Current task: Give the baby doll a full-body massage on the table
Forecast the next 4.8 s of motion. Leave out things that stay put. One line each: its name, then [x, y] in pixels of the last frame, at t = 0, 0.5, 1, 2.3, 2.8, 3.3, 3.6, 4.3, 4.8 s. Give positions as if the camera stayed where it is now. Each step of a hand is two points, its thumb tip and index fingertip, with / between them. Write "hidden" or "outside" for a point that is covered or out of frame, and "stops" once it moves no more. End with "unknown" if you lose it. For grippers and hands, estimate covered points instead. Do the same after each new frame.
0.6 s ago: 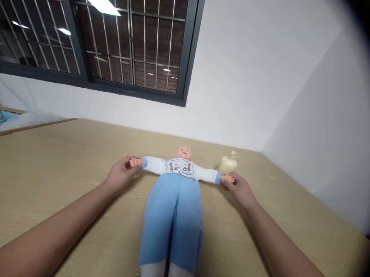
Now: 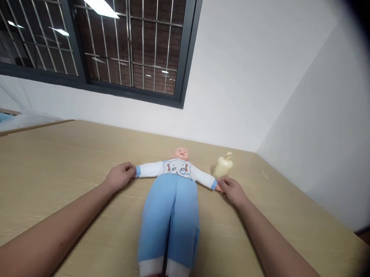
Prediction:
left hand: [135, 169]/[134, 175] [134, 169]/[133, 176] [137, 166]/[135, 175] [137, 162]/[138, 166] [155, 178]/[154, 162] [165, 192]/[170, 169] [148, 167]/[145, 157] [163, 188]/[166, 168] [146, 165]/[146, 159]

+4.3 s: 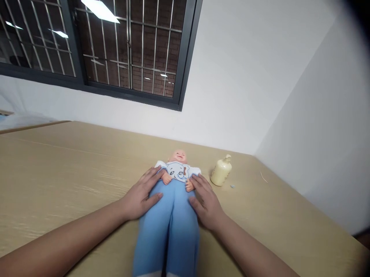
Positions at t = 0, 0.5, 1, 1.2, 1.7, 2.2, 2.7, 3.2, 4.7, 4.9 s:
baby doll in white shirt and blue pants: [174, 195] [174, 193] [174, 193] [174, 192] [174, 191] [174, 190] [175, 190] [174, 190] stops
left hand: [160, 192]/[165, 171] [143, 168]/[144, 161] [142, 165]/[145, 164] [154, 183]/[156, 165] [155, 182]/[155, 166] [137, 163]/[138, 167] [159, 192]/[164, 172] [136, 164]/[138, 167] [134, 163]/[138, 168] [149, 176]/[152, 168]
right hand: [190, 197]/[190, 177] [214, 177]/[214, 174] [215, 177]/[215, 174] [201, 187]/[203, 173] [198, 189]/[201, 174] [217, 176]/[216, 176] [190, 202]/[189, 181] [219, 176]/[217, 178] [219, 174]/[214, 179] [204, 183]/[204, 177]

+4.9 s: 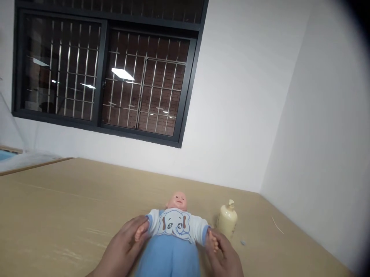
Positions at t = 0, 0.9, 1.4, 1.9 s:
baby doll in white shirt and blue pants: [172, 249] [172, 254] [172, 260] [175, 262]
left hand: [144, 233]/[149, 220] [134, 223]/[137, 219] [132, 270]/[145, 227] outside/[167, 268]
right hand: [208, 243]/[207, 232] [217, 233]/[222, 226] [215, 232]/[217, 229] unknown

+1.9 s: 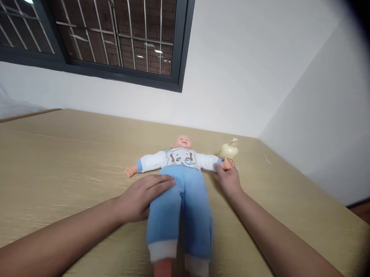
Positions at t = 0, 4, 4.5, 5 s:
left hand: [161, 203]/[175, 184] [170, 186]/[176, 170] [166, 195]/[174, 172] unknown

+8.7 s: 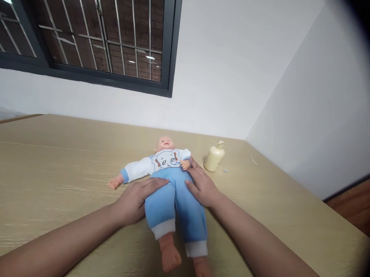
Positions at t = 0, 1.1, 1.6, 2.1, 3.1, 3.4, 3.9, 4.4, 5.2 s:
baby doll in white shirt and blue pants: [172, 181] [165, 180] stops
left hand: [157, 197]/[170, 183] [137, 187]/[150, 167] [146, 178]/[139, 162] [151, 189]/[145, 162] [160, 181]/[150, 155] [160, 181]/[160, 160] [160, 182]/[156, 156] unknown
right hand: [187, 181]/[184, 167] [196, 197]/[198, 171] [185, 236]/[160, 205] [153, 260]/[148, 245] [152, 267]/[146, 264] [154, 247]/[152, 239] [161, 210]/[156, 203] [143, 264]/[156, 250] [156, 237]/[157, 224]

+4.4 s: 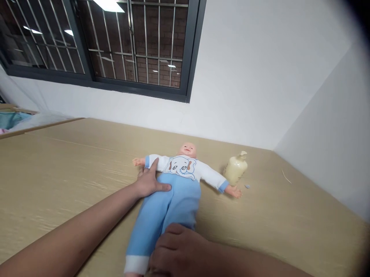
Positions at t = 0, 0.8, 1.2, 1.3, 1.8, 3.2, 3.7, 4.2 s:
right hand: outside/[161, 268] [163, 255]/[165, 240] outside/[155, 274] [157, 268]/[161, 267] [184, 204]/[181, 205] [170, 234]/[171, 231] outside/[165, 272] [176, 207]/[175, 206]

